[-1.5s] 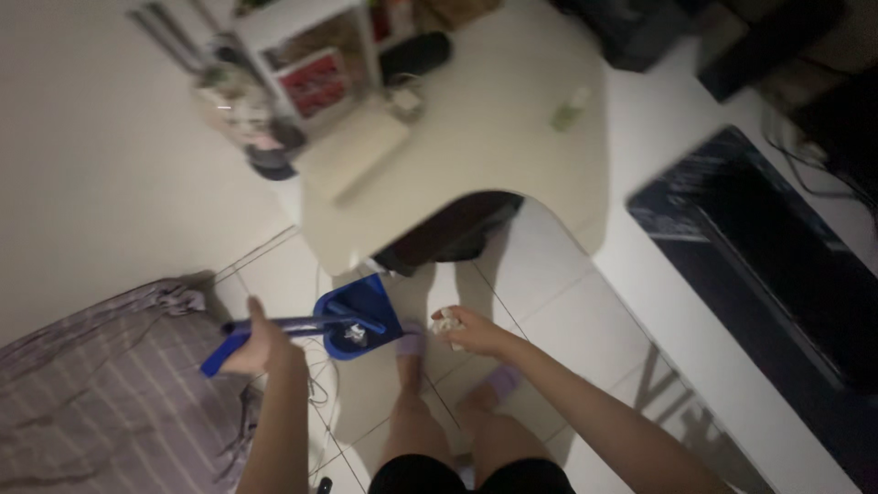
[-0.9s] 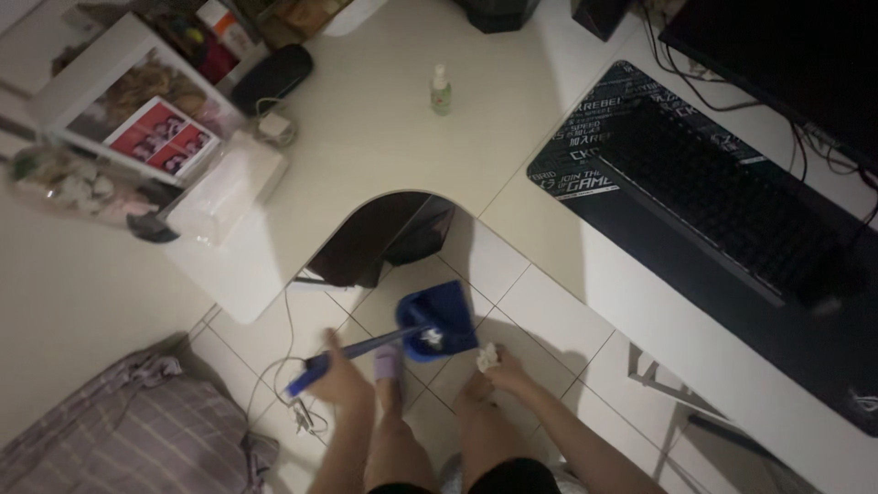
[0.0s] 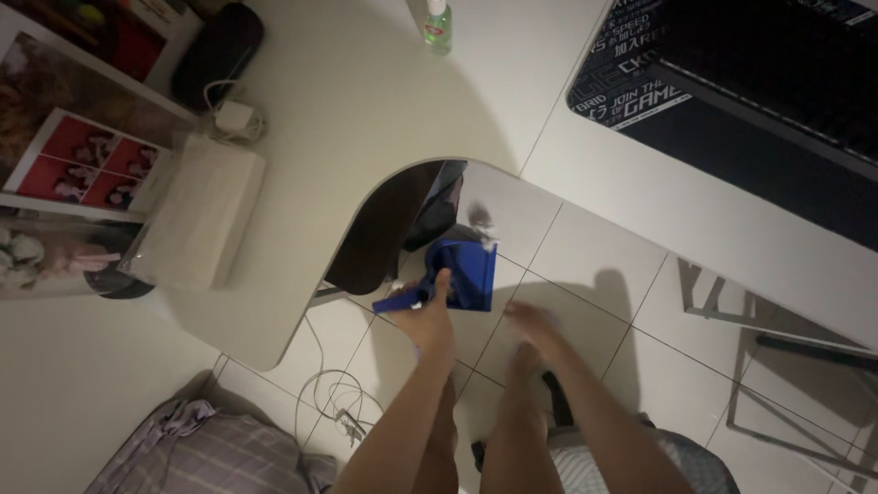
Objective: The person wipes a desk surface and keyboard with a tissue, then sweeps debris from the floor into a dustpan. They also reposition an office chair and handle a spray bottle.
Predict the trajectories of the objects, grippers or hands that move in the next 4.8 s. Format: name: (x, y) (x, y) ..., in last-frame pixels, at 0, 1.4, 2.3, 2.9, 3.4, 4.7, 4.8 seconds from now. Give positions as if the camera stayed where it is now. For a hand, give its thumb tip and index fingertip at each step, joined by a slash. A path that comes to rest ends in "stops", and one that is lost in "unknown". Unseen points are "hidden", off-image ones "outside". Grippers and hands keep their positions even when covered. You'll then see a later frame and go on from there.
blue long-handled dustpan: (461, 276) (447, 291) (453, 317) (438, 320) (438, 320) (540, 318) (535, 316)
small blue broom: (436, 280) (481, 324) (528, 381) (573, 390) (615, 382) (655, 399) (686, 407)
small crumpled white tissue: hidden hidden (437, 331) (429, 332) (429, 332) (526, 333) (521, 330)
left hand: (449, 274)/(414, 282) (428, 292)/(417, 277) (432, 316)/(417, 265) (545, 383)/(553, 351) (583, 377)/(592, 364) (460, 321)/(442, 316) (449, 331)/(428, 329)
right hand: (501, 312)/(502, 300) (510, 345)/(503, 335) (579, 459)/(569, 433) (668, 464)/(656, 452) (779, 460)/(668, 451) (635, 492)/(636, 469) (652, 465)/(654, 459)

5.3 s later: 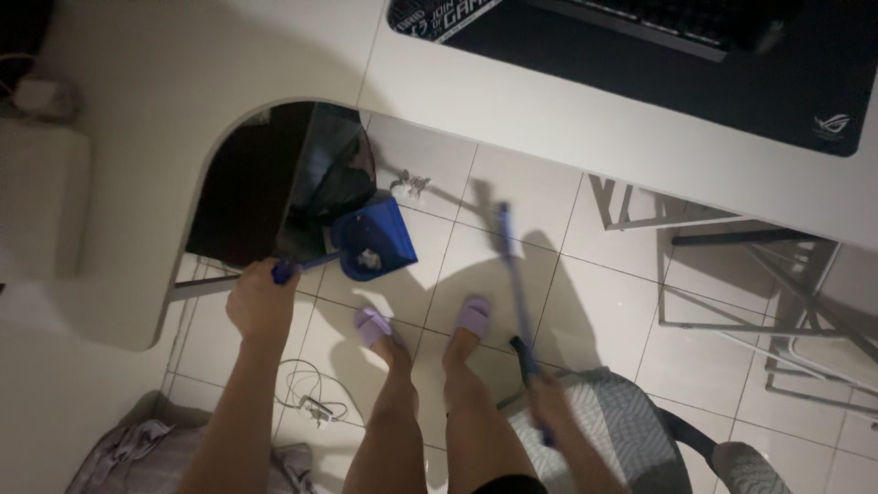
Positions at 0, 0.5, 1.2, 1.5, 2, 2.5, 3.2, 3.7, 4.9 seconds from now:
blue long-handled dustpan: (373, 240) (347, 251) (347, 238) (378, 233) (407, 210) (424, 207) (401, 194) (367, 203) (344, 204)
small blue broom: (517, 295) (467, 297) (473, 297) (627, 312) (537, 299) (649, 180) (625, 179) (538, 208) (486, 157)
small crumpled white tissue: (369, 258) (342, 270) (345, 256) (372, 252) (401, 228) (418, 225) (395, 213) (365, 220) (343, 223)
left hand: (298, 271)/(277, 268) (284, 286)/(270, 280) (287, 272)/(264, 266) (296, 262)/(272, 257) (309, 237)/(293, 253) (318, 236)/(308, 251) (337, 217)/(326, 231) (326, 216)/(311, 227) (314, 222)/(301, 231)
right hand: (533, 376)/(525, 382) (459, 340)/(451, 347) (481, 340)/(479, 347) (606, 327)/(602, 334) (527, 324)/(528, 332) (642, 212)/(638, 220) (610, 201)/(611, 199) (565, 308)/(568, 299) (526, 245)/(531, 240)

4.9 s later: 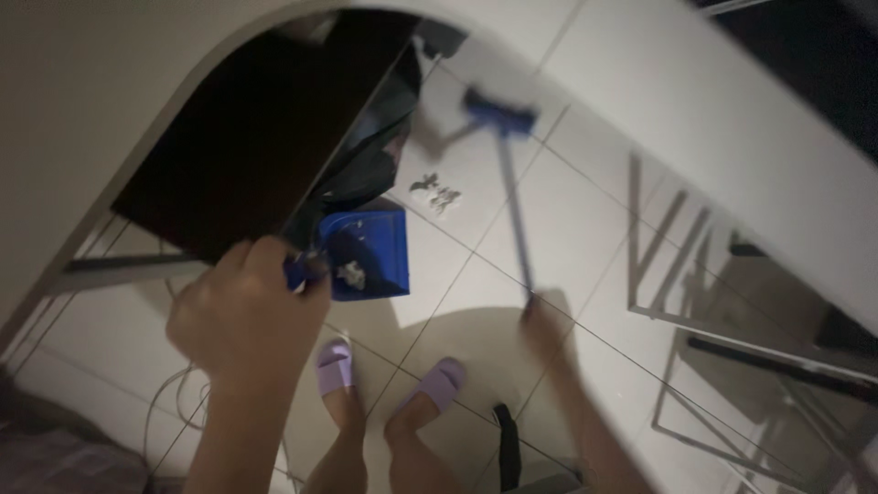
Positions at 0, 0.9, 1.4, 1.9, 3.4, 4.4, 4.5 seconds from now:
blue long-handled dustpan: (365, 252) (360, 257) (343, 258) (365, 261) (375, 313) (377, 330) (378, 328)
small blue broom: (512, 192) (477, 195) (543, 192) (500, 298) (494, 342) (488, 342) (544, 335)
larger crumpled white tissue: (436, 193) (436, 193) (436, 193) (436, 193) (436, 193) (443, 288) (455, 302)
small crumpled white tissue: (351, 276) (346, 280) (329, 283) (349, 283) (355, 339) (367, 360) (369, 358)
left hand: (302, 256)/(278, 269) (297, 257)/(271, 264) (303, 263)/(272, 262) (310, 261)/(278, 260) (356, 281)/(317, 259) (337, 339)/(314, 306) (319, 339)/(297, 306)
right hand: (528, 307)/(533, 302) (517, 295)/(518, 301) (581, 301)/(578, 322) (530, 414)/(536, 387) (499, 423)/(490, 423) (534, 454)/(532, 426) (578, 461)/(576, 437)

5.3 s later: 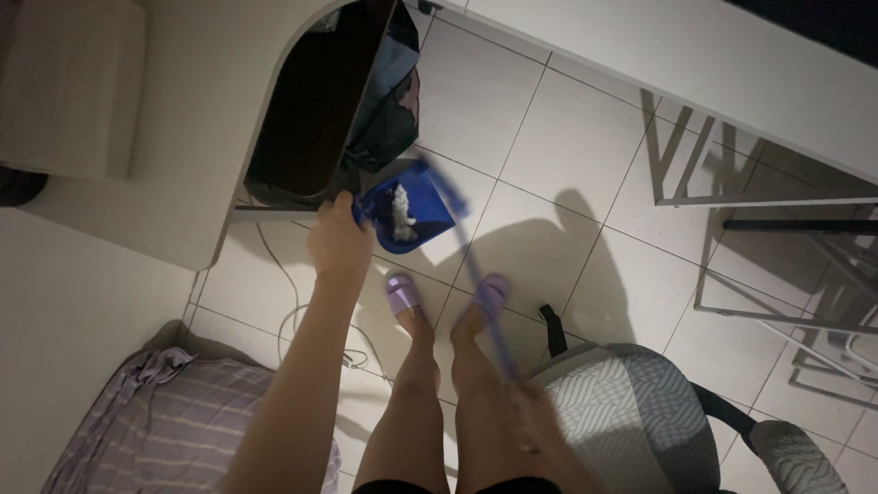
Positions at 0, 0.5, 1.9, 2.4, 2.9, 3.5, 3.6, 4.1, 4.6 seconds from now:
blue long-handled dustpan: (409, 209) (408, 221) (390, 224) (382, 234) (398, 220) (383, 222) (381, 228) (388, 225) (415, 196)
small blue broom: (477, 281) (582, 267) (543, 203) (456, 262) (528, 188) (454, 205) (468, 229) (642, 199) (468, 277)
larger crumpled white tissue: (401, 206) (406, 212) (385, 217) (378, 227) (394, 211) (377, 215) (377, 220) (385, 218) (411, 193)
small crumpled white tissue: (403, 232) (403, 242) (391, 247) (385, 256) (399, 241) (386, 244) (384, 250) (387, 248) (414, 219)
left hand: (367, 221)/(349, 200) (345, 261)/(328, 248) (331, 268)/(309, 253) (318, 279)/(295, 270) (347, 247)/(322, 229) (317, 269)/(291, 266) (317, 271)/(291, 265) (334, 251)/(311, 239) (378, 216)/(357, 204)
right hand: (534, 369)/(528, 393) (575, 326)/(571, 335) (563, 282)/(556, 280) (501, 336)/(496, 322) (538, 246)/(537, 242) (496, 281)/(499, 260) (523, 304)/(523, 287) (660, 257)/(659, 261) (506, 370)/(501, 366)

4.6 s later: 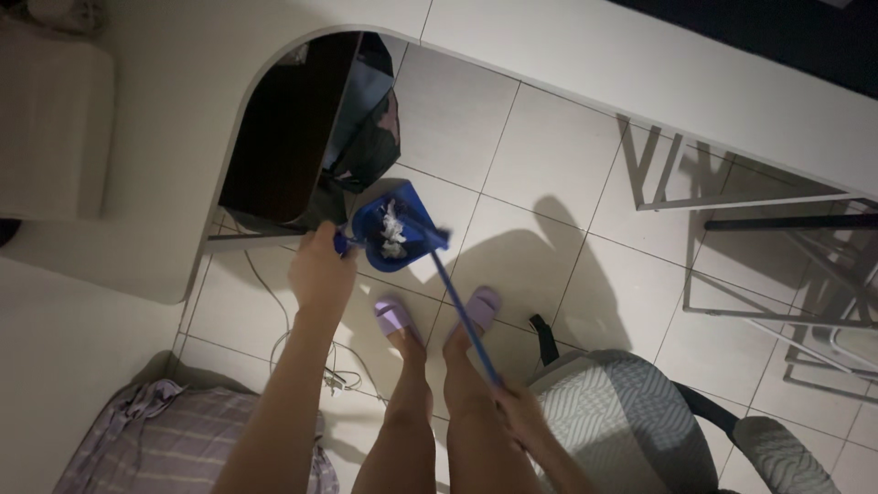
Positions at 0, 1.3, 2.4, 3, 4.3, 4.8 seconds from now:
blue long-handled dustpan: (392, 226) (508, 153) (512, 161) (470, 190) (396, 235) (391, 242)
small blue broom: (456, 299) (684, 269) (491, 262) (610, 293) (481, 237) (554, 198)
larger crumpled white tissue: (391, 222) (513, 145) hidden (465, 181) (384, 231) (378, 240)
small crumpled white tissue: (392, 248) (497, 170) hidden (459, 209) (399, 256) (392, 263)
left hand: (357, 248)/(336, 237) (477, 146)/(468, 125) (503, 166)/(503, 142) (402, 213)/(386, 197) (329, 295)/(308, 294) (326, 288)/(305, 287)
right hand: (497, 392)/(493, 388) (671, 297)/(671, 304) (491, 349)/(489, 340) (593, 334)/(587, 339) (499, 321)/(498, 319) (574, 275)/(570, 280)

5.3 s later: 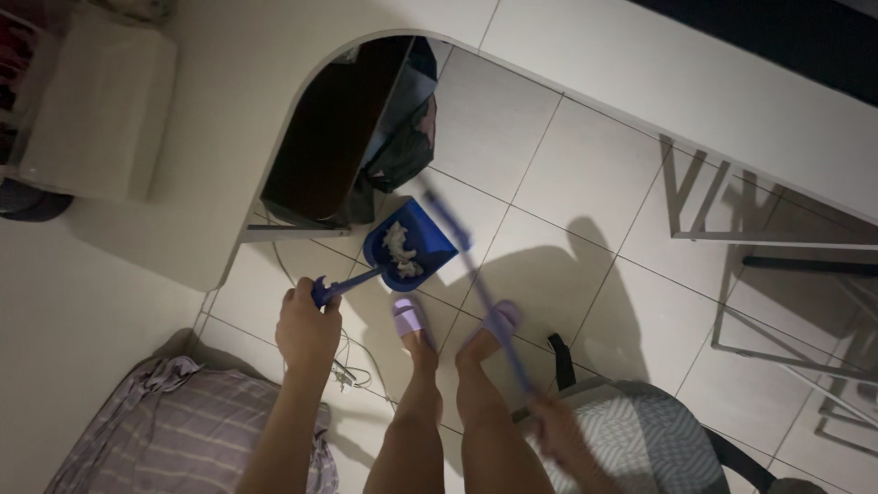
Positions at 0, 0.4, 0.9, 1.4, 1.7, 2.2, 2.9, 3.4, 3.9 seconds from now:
blue long-handled dustpan: (409, 246) (405, 242) (431, 203) (510, 113) (506, 105) (500, 123) (502, 119) (480, 102) (466, 163)
small blue broom: (483, 295) (491, 204) (619, 205) (631, 153) (626, 168) (649, 129) (593, 105) (569, 207) (675, 208)
larger crumpled white tissue: (397, 242) (392, 242) (423, 197) (498, 109) (494, 100) (489, 118) (479, 106) (471, 96) (457, 155)
small crumpled white tissue: (409, 268) (408, 264) (430, 223) (503, 132) (497, 125) (488, 136) (481, 127) (476, 120) (461, 184)
left hand: (336, 296)/(316, 292) (333, 301)/(312, 302) (408, 219)/(385, 206) (473, 111)/(448, 84) (472, 83)/(454, 61) (481, 64)/(467, 36) (487, 64)/(475, 32) (436, 125)/(416, 106) (395, 198)/(375, 195)
right hand: (534, 397)/(526, 396) (517, 283)/(518, 283) (648, 299)/(641, 311) (621, 218)/(615, 229) (628, 246)/(625, 250) (628, 174)/(631, 178) (603, 171)/(602, 176) (582, 297)/(584, 295) (676, 239)/(672, 249)

